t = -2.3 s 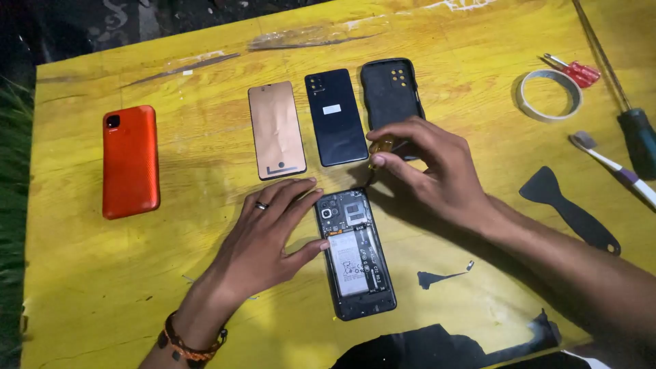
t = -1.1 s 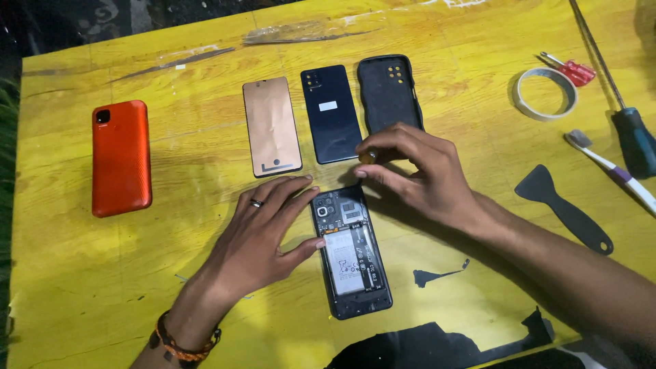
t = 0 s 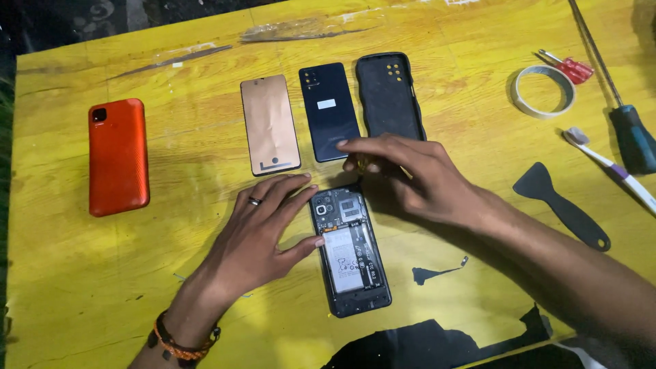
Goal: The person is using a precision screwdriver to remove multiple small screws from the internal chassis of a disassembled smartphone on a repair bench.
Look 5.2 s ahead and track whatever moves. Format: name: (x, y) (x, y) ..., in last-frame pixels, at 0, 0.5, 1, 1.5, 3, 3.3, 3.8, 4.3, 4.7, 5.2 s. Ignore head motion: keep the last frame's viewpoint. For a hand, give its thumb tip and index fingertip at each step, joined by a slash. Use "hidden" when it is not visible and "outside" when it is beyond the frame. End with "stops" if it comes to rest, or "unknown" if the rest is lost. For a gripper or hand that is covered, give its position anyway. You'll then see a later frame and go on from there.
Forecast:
left hand: (320, 241)/(316, 188) (336, 214)/(334, 172) (358, 185)/(371, 170) (362, 177)/(366, 167) (365, 181)/(366, 161) (365, 182)/(365, 161) (362, 175)/(371, 161) (364, 178)/(368, 162) (367, 178)/(367, 162) (366, 184)/(370, 159)
right hand: (391, 170)/(351, 146) (360, 178)/(347, 143) (363, 174)/(349, 151) (373, 170)/(350, 145) (367, 171)/(359, 144) (364, 177)/(360, 150) (367, 171)/(361, 140) (375, 163)/(360, 140) (373, 166)/(358, 145) (361, 176)/(357, 147)

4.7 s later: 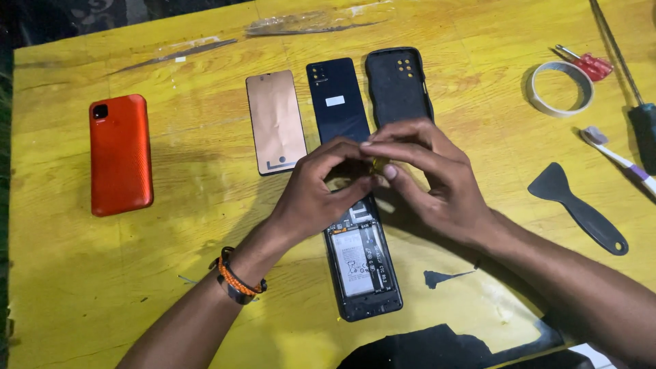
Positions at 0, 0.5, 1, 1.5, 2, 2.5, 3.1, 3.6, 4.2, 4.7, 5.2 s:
small yellow-handled precision screwdriver: (376, 166) (376, 165) (379, 158) (380, 166) (383, 160) (382, 163) (408, 148) (427, 133) (386, 190) (378, 193) (383, 208)
left hand: (377, 179)/(377, 162) (376, 185)/(380, 160) (352, 171)/(365, 158) (359, 197)/(366, 184) (362, 195)/(368, 180) (362, 193)/(365, 182) (373, 192)/(366, 188) (366, 173)/(368, 168) (348, 222)/(351, 193) stops
right hand: (384, 167)/(369, 146) (372, 177)/(368, 147) (382, 167)/(374, 136) (379, 175)/(368, 147) (376, 172)/(374, 136) (386, 163)/(368, 139) (407, 147)/(406, 116) (428, 125)/(431, 93) (390, 191)/(374, 175) (380, 208)/(369, 176) (390, 216)/(371, 199)

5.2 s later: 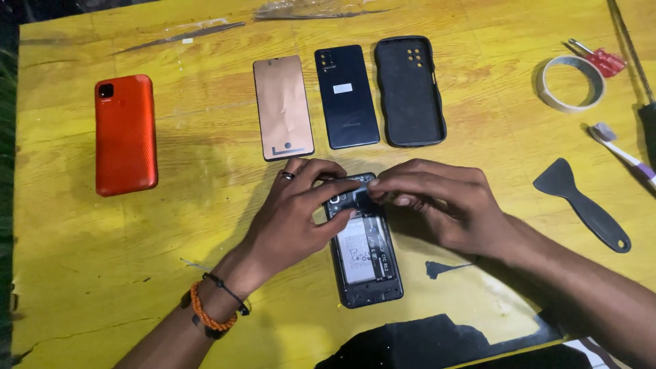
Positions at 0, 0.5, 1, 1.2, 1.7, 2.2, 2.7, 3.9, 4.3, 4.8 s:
left hand: (352, 211)/(358, 182) (352, 212)/(359, 184) (352, 211)/(359, 183) (352, 211)/(358, 183) (372, 209)/(377, 186) (386, 204)/(387, 183) (388, 204)/(390, 187) (369, 202)/(384, 176) stops
right hand: (394, 205)/(376, 186) (387, 203)/(383, 179) (402, 191)/(376, 173) (386, 197)/(378, 175) (389, 200)/(377, 176) (390, 205)/(379, 178) (391, 206)/(387, 183) (400, 199)/(390, 186) (402, 193)/(389, 177) (387, 206)/(395, 185)

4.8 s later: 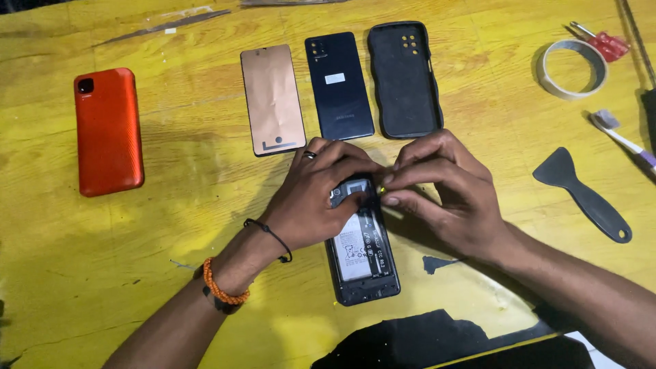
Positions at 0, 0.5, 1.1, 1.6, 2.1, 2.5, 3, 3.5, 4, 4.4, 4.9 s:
small yellow-handled precision screwdriver: (381, 190) (385, 185) (386, 192) (389, 182) (394, 182) (409, 173) (409, 174) (394, 176) stops
left hand: (364, 195)/(379, 172) (366, 193)/(378, 176) (361, 205)/(371, 188) (366, 203)/(374, 185) (367, 204)/(374, 191) (375, 199)/(373, 194) (366, 192)/(370, 186) stops
right hand: (382, 201)/(391, 179) (389, 195)/(393, 169) (381, 205)/(380, 181) (391, 197)/(386, 162) (392, 187)/(395, 168) (405, 175)/(413, 153) (402, 177)/(410, 152) (389, 187)/(391, 164) (387, 187)/(388, 166) stops

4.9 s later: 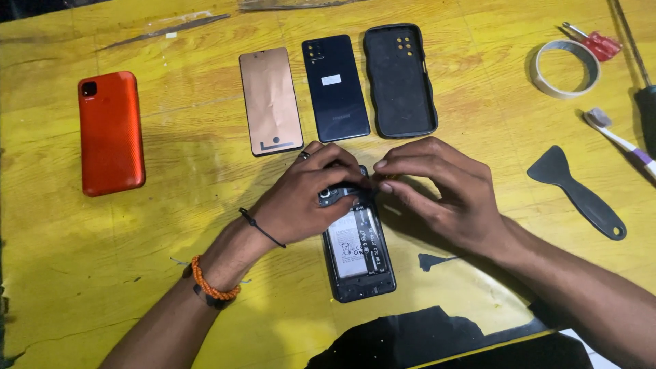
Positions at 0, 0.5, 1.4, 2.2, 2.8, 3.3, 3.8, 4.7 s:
small yellow-handled precision screwdriver: (384, 177) (384, 177) (384, 182) (385, 177) (393, 156) (402, 126) (338, 134) (295, 157)
left hand: (358, 196)/(365, 186) (358, 196)/(366, 184) (355, 195)/(365, 185) (360, 198)/(367, 186) (360, 198)/(369, 186) (313, 185)/(323, 168) (324, 202)/(320, 174) (322, 203)/(314, 176)
right hand: (381, 188)/(382, 167) (380, 185)/(382, 167) (377, 197)/(374, 167) (385, 186)/(382, 163) (387, 165)/(390, 134) (394, 132)/(404, 93) (335, 144)/(336, 112) (301, 174)/(281, 145)

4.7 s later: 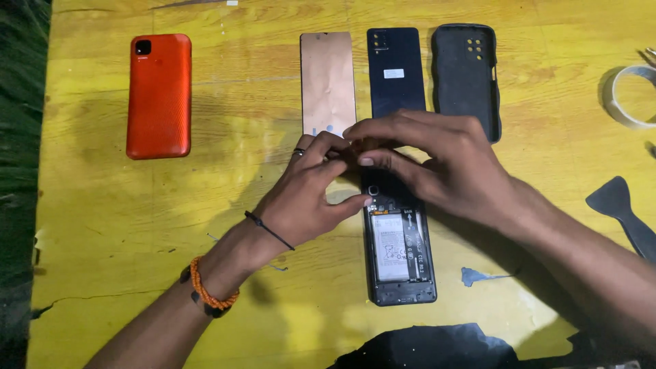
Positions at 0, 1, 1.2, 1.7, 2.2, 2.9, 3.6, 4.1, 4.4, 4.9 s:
small yellow-handled precision screwdriver: (363, 149) (375, 156) (378, 146) (379, 149) (378, 144) (379, 145) (379, 148) (378, 141) (380, 144) (383, 144)
left hand: (369, 199)/(363, 171) (375, 208)/(365, 168) (374, 207)/(365, 170) (358, 172)/(363, 146) (387, 160)/(371, 146) (375, 156)/(383, 153) (381, 164)/(372, 148) (377, 164)/(385, 149) (384, 161)/(378, 142) (379, 164)/(385, 147)
right hand: (365, 167)/(351, 134) (389, 163)/(361, 144) (389, 154)/(363, 123) (400, 150)/(362, 132) (378, 165)/(374, 125) (387, 151)/(373, 125) (383, 163)/(369, 129) (385, 156)/(370, 124) stops

